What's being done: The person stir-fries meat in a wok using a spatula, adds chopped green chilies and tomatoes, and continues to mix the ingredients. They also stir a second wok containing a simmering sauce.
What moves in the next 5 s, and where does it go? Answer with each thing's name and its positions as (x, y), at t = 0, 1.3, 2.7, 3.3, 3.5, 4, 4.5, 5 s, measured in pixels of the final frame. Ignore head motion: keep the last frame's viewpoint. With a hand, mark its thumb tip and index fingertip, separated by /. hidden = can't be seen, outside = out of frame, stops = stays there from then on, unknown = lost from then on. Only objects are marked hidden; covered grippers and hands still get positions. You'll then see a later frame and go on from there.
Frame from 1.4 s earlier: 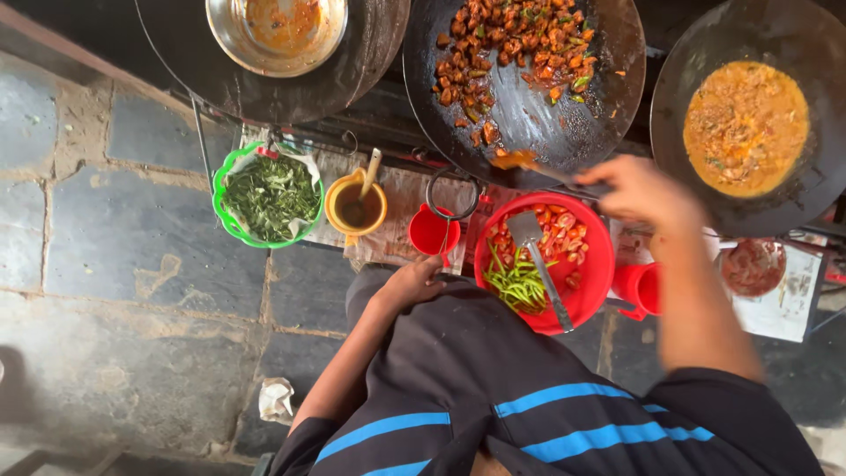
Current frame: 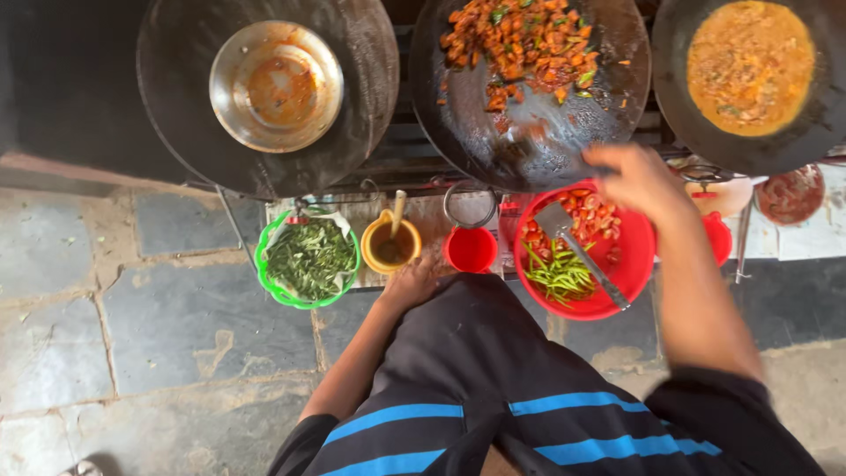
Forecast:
sauce-stained metal spatula with black handle: (571, 149) (514, 176) (543, 16) outside (544, 84) (486, 39) (537, 32) (586, 125)
left hand: (436, 283)/(433, 260) (454, 290)/(452, 264) (443, 282)/(434, 270) (444, 279)/(434, 270) (443, 280)/(432, 262) (444, 279)/(430, 269) (405, 240)/(396, 242) (439, 273)/(428, 261)
right hand: (605, 189)/(590, 160) (551, 221)/(533, 192) (559, 58)/(553, 26) (541, 45)/(526, 14) (574, 112)/(564, 83) (531, 74)/(506, 46) (569, 57)/(555, 35) (638, 165)/(613, 130)

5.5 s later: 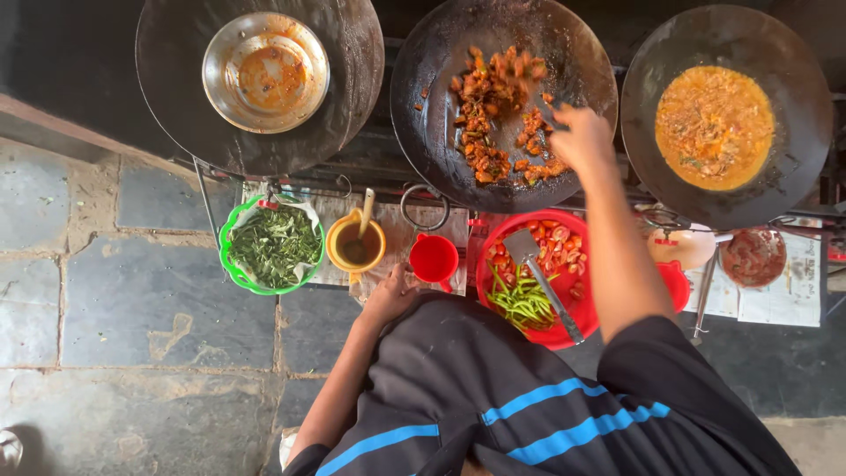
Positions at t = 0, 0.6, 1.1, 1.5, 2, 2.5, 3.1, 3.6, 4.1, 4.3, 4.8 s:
sauce-stained metal spatula with black handle: (543, 110) (510, 154) (501, 135) (535, 186) (531, 204) (380, 237) (364, 231) (373, 230) (380, 218) (385, 213) (373, 205)
red plastic mug: (434, 259) (434, 259) (434, 259) (434, 259) (434, 259) (434, 259) (422, 272) (532, 263) (511, 199) (498, 154) (542, 40)
left hand: (417, 289)/(406, 265) (415, 290)/(405, 261) (413, 292)/(405, 264) (385, 282)/(383, 251) (373, 285)/(373, 258) (384, 273)/(381, 276) (363, 275)/(355, 271) (379, 270)/(369, 267) (390, 257)/(379, 258) (394, 255)/(384, 255) (383, 246)/(376, 243)
right hand: (560, 143)/(553, 115) (545, 192)/(529, 163) (531, 172)/(519, 141) (552, 213)/(547, 183) (507, 245)/(511, 228) (359, 317)/(353, 306) (439, 285)/(440, 271) (543, 268)/(557, 240) (516, 168)/(518, 148) (493, 122)/(493, 105) outside

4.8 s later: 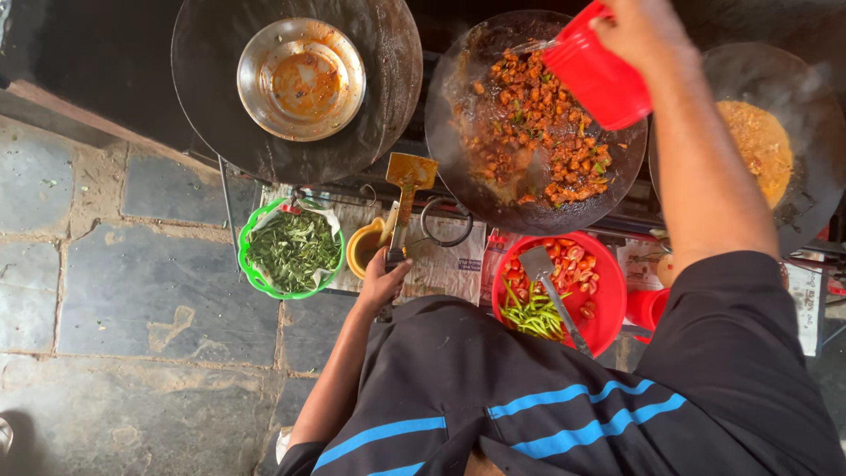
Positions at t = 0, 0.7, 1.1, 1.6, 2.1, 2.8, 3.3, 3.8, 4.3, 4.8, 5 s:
sauce-stained metal spatula with black handle: (402, 218) (420, 217) (421, 217) (415, 224) (405, 205) (649, 216) (608, 144) (641, 176) (638, 160) (561, 127) (597, 138)
red plastic mug: (599, 69) (673, 195) (662, 186) (475, 280) (455, 267) (479, 278) stops
left hand: (410, 261)/(402, 256) (419, 262)/(410, 260) (418, 262)/(407, 260) (409, 254)/(403, 263) (404, 238)/(407, 245) (428, 281)/(420, 279) (455, 292)/(442, 291) (448, 282)/(431, 284) (457, 296)/(447, 290) (468, 317)/(460, 305) (463, 319)/(457, 304)
right hand: (592, 23)/(596, 3) (660, 152)/(665, 132) (655, 143)/(670, 136) (498, 285)/(507, 264) (446, 277)/(449, 267) (683, 271)/(665, 229) (628, 175)/(611, 156) (674, 214)/(665, 187) (669, 199)/(652, 172) (589, 159)/(579, 144) (618, 171)/(609, 154)

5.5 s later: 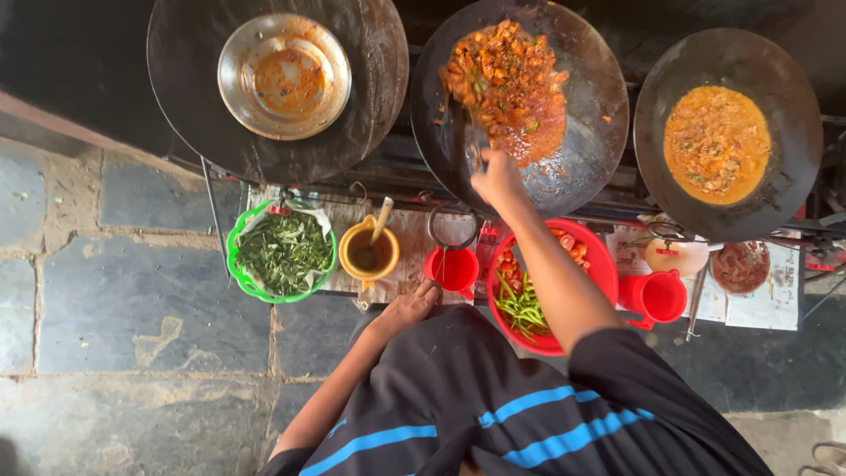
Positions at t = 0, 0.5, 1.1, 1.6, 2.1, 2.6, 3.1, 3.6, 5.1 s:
sauce-stained metal spatula with black handle: (476, 139) (565, 95) (559, 74) (532, 44) (579, 121) (530, 154) (586, 113) (598, 206) (637, 230)
right hand: (481, 173)/(480, 161) (568, 153)/(568, 119) (568, 114)/(569, 88) (565, 88)/(550, 63) (619, 143)/(599, 136) (571, 187)/(549, 166) (581, 151)/(586, 137) (638, 230)/(613, 214) (684, 255)/(662, 235)

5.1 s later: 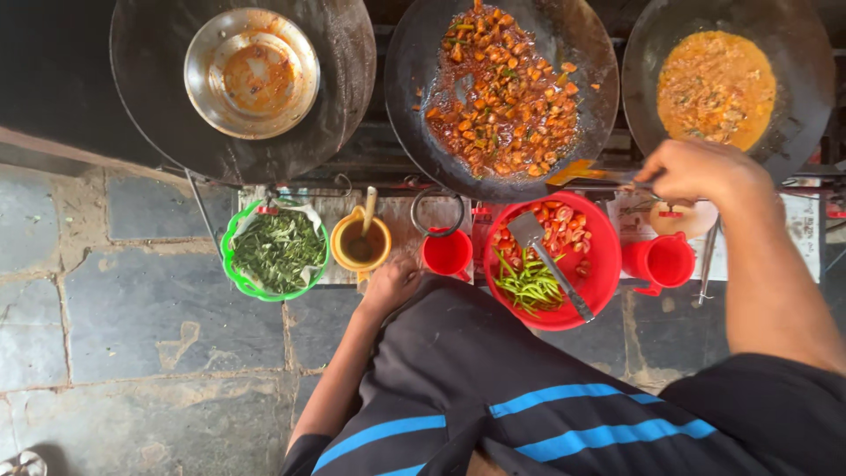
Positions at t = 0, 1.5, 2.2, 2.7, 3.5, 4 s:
sauce-stained metal spatula with black handle: (612, 176) (566, 104) (539, 168) (570, 159) (527, 176) (455, 89)
left hand: (420, 274)/(414, 273) (408, 280)/(402, 273) (423, 292)/(417, 270) (422, 295)/(416, 271) (414, 298)/(411, 263) (428, 297)/(421, 271)
right hand: (662, 194)/(639, 177) (592, 135)/(584, 125) (582, 188)/(561, 177) (587, 171)/(588, 166) (564, 201)/(545, 188) (455, 119)/(455, 93)

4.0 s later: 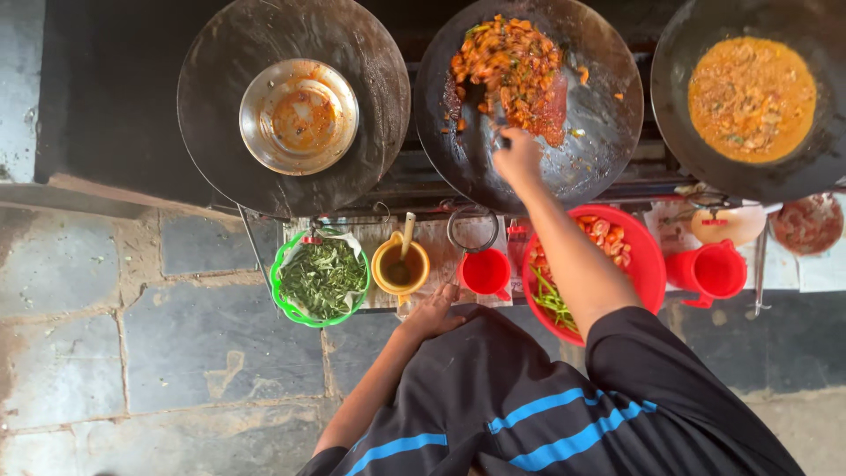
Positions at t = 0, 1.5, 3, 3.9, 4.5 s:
sauce-stained metal spatula with black handle: (500, 122) (590, 56) (481, 115) (594, 111) (544, 36)
left hand: (463, 322)/(457, 295) (477, 306)/(467, 292) (459, 303)/(461, 282) (452, 296)/(445, 286) (444, 310)/(432, 290)
right hand: (498, 150)/(499, 126) (631, 71)/(613, 52) (493, 142)/(497, 151) (637, 149)/(618, 120) (611, 52)/(584, 35)

